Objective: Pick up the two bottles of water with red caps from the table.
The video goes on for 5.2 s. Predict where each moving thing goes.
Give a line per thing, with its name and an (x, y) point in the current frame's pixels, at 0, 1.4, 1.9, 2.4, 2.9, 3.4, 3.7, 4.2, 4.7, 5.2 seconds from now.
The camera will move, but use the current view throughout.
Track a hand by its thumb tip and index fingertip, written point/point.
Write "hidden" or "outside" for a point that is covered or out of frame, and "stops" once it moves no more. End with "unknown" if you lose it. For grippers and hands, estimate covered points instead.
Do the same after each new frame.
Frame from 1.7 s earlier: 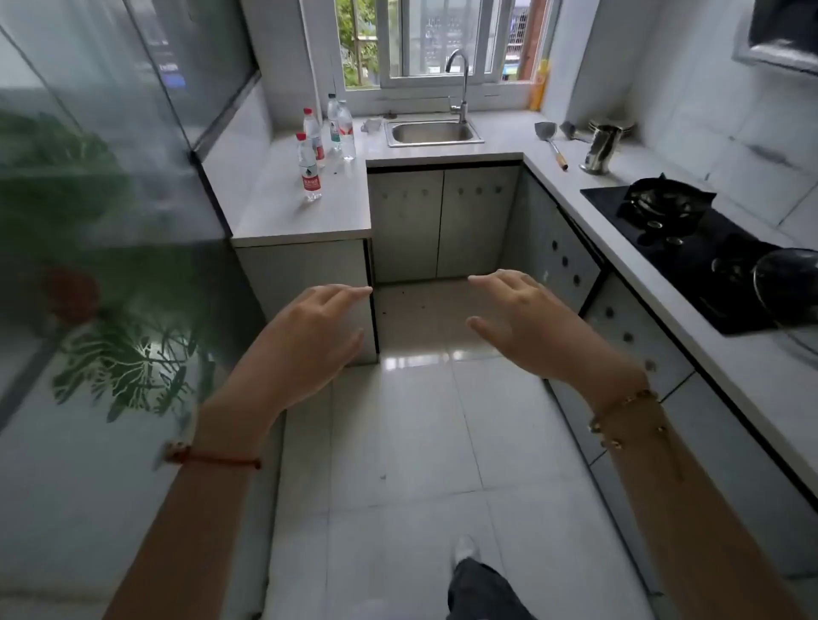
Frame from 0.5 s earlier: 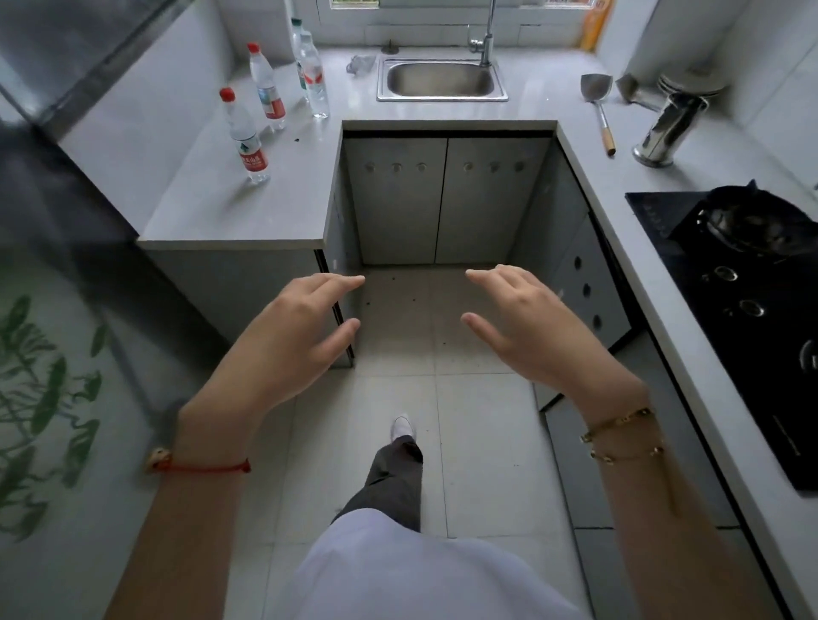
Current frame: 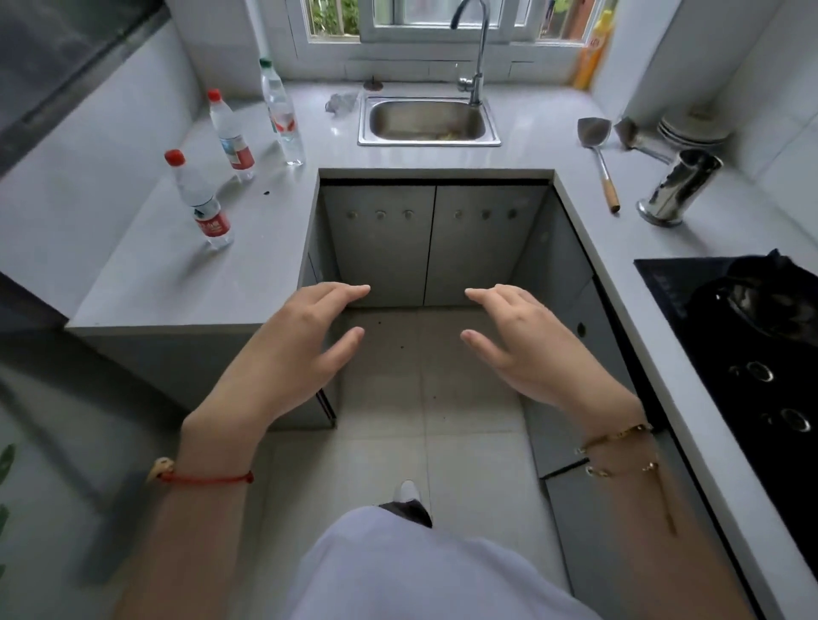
red-capped water bottle: (201, 202) (201, 202) (201, 202) (201, 202) (201, 202) (203, 203) (203, 205) (203, 177) (217, 166) (220, 166)
left hand: (362, 329)/(369, 284) (346, 145)/(334, 131) (304, 161)/(288, 150) (244, 151)/(225, 134) (207, 144)/(184, 128) (182, 153)/(171, 144) (185, 157)/(188, 148) (185, 132)/(190, 121) (199, 122)/(205, 114) (203, 122)/(210, 112)
right hand: (465, 329)/(470, 286) (388, 123)/(375, 114) (336, 127)/(316, 122) (269, 120)/(249, 115) (238, 119)/(219, 116) (220, 114)/(200, 112) (215, 117)/(196, 117) (213, 91)/(199, 89) (223, 100)/(204, 89) (221, 104)/(209, 96)

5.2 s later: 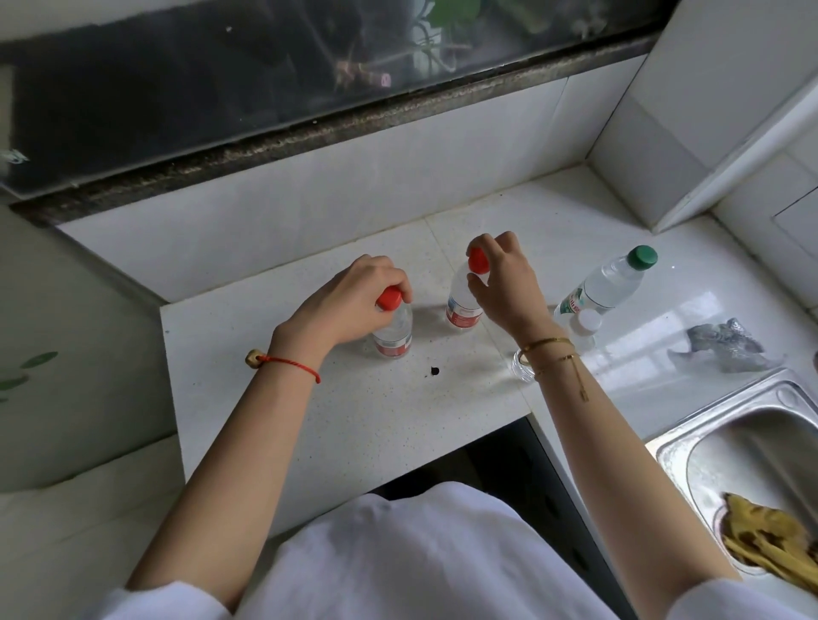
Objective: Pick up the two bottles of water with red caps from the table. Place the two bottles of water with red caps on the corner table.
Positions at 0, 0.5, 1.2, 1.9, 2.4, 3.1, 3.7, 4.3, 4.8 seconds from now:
red-capped water bottle: (392, 326) (365, 365) (275, 547) outside outside outside outside hidden hidden
red-capped water bottle: (468, 291) (443, 350) (353, 474) outside outside outside outside hidden hidden
left hand: (384, 307)/(409, 303) (351, 357)/(374, 346) (241, 594)/(259, 561) outside outside outside unknown
right hand: (474, 276)/(473, 252) (445, 346)/(440, 318) (351, 500)/(319, 478) outside outside outside unknown

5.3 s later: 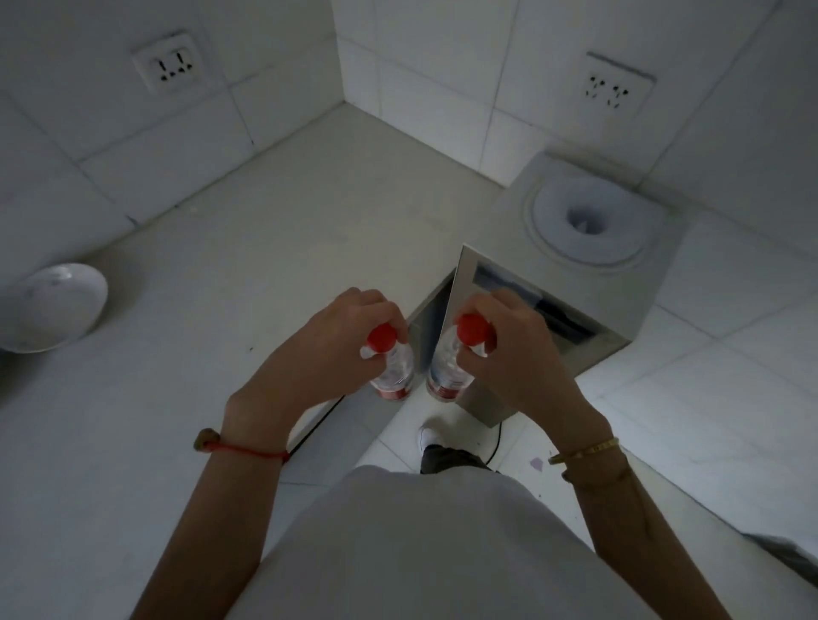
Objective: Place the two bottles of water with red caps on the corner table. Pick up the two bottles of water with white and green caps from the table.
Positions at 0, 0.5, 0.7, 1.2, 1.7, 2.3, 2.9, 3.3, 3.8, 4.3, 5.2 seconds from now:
red-capped water bottle: (390, 364) (402, 265) (391, 253) (354, 202) (328, 128) (328, 77) (324, 72) stops
red-capped water bottle: (455, 360) (451, 252) (441, 237) (401, 193) (373, 119) (352, 66) (344, 65) stops
left hand: (385, 356)/(404, 336) (402, 240)/(414, 219) (393, 226)/(403, 205) (350, 170)/(359, 152) (320, 96)/(333, 79) (320, 49)/(332, 38) (317, 42)/(326, 35) (312, 34)/(322, 27) (320, 44)/(316, 9) (313, 59)/(299, 21) (305, 165)/(287, 128)
right hand: (454, 355)/(460, 322) (456, 229)/(451, 198) (443, 213)/(438, 183) (399, 161)/(392, 135) (369, 84)/(361, 60) (348, 34)/(341, 17) (340, 32)/(330, 19) (334, 27)/(325, 11) (340, 25)/(331, 0) (343, 46)/(334, 14) (356, 133)/(339, 114)

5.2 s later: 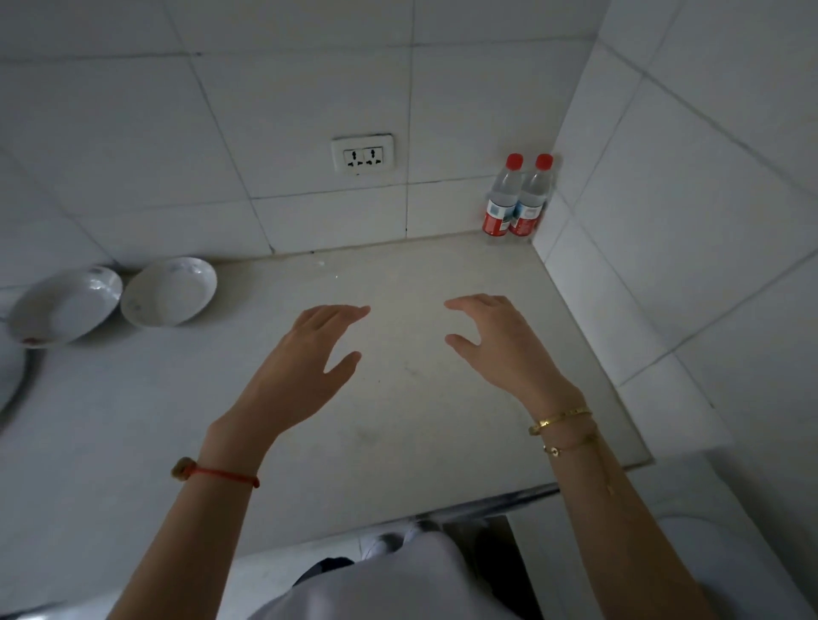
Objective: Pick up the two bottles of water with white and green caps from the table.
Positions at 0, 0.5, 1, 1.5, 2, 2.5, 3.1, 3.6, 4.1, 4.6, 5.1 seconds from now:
left hand: (360, 351)/(368, 304) (248, 450)/(242, 395) outside outside unknown
right hand: (448, 332)/(447, 299) (345, 394)/(334, 356) (96, 569)/(78, 522) outside outside unknown

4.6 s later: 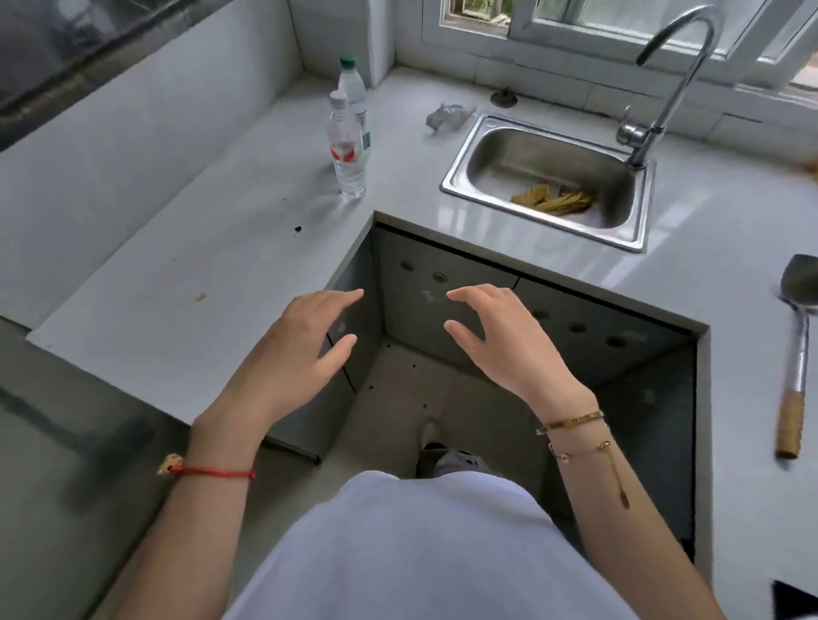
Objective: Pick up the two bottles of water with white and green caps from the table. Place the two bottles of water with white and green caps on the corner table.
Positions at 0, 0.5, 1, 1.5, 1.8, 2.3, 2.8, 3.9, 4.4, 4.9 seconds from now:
white-capped water bottle: (346, 147) (346, 147) (346, 147) (346, 147) (346, 147) (349, 156) (354, 158) (337, 256) (296, 367) (233, 596)
green-capped water bottle: (355, 105) (355, 105) (355, 105) (355, 105) (355, 105) (352, 101) (359, 96) (349, 186) (290, 286) (191, 510)
left hand: (353, 333)/(363, 286) (381, 227)/(382, 186) (360, 154)/(356, 120) (340, 84)/(335, 46) (341, 84)/(347, 67) (343, 106)/(349, 97) (348, 116)/(358, 104) (332, 214)/(334, 193) (286, 344)/(278, 314) outside/(183, 597)
right hand: (449, 323)/(450, 291) (459, 208)/(453, 189) (423, 146)/(418, 134) (381, 68)/(378, 53) (360, 49)/(356, 32) (349, 75)/(344, 64) (361, 71)/(354, 61) (346, 157)/(329, 150) (280, 261)/(259, 263) (169, 499)/(135, 525)

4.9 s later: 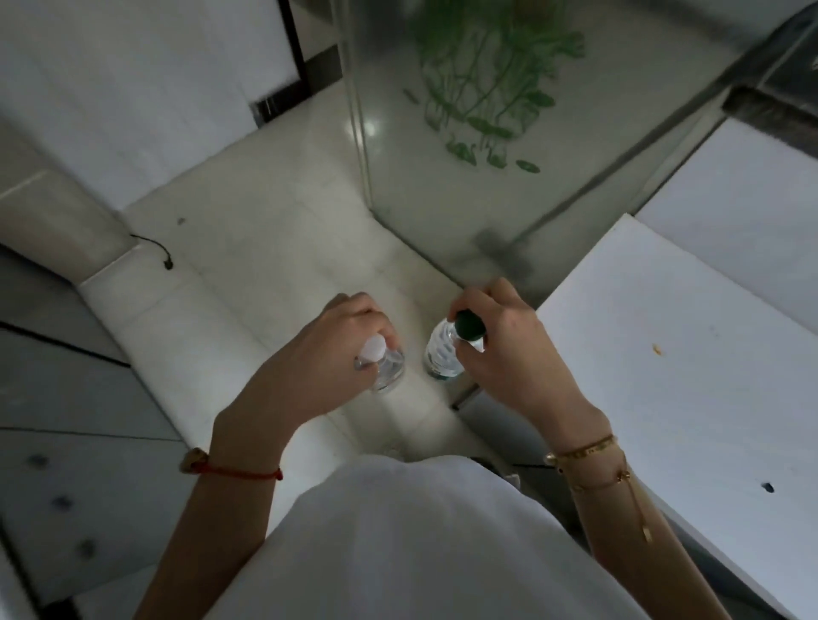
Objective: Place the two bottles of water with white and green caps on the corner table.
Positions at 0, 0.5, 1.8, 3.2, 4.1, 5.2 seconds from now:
white-capped water bottle: (382, 362) (262, 312) (39, 145) outside outside outside
green-capped water bottle: (451, 346) (331, 282) (84, 110) outside outside outside
left hand: (371, 361)/(394, 347) (238, 304)/(254, 280) outside outside outside outside
right hand: (465, 341)/(455, 318) (323, 261)/(310, 246) (48, 73)/(28, 63) outside outside outside

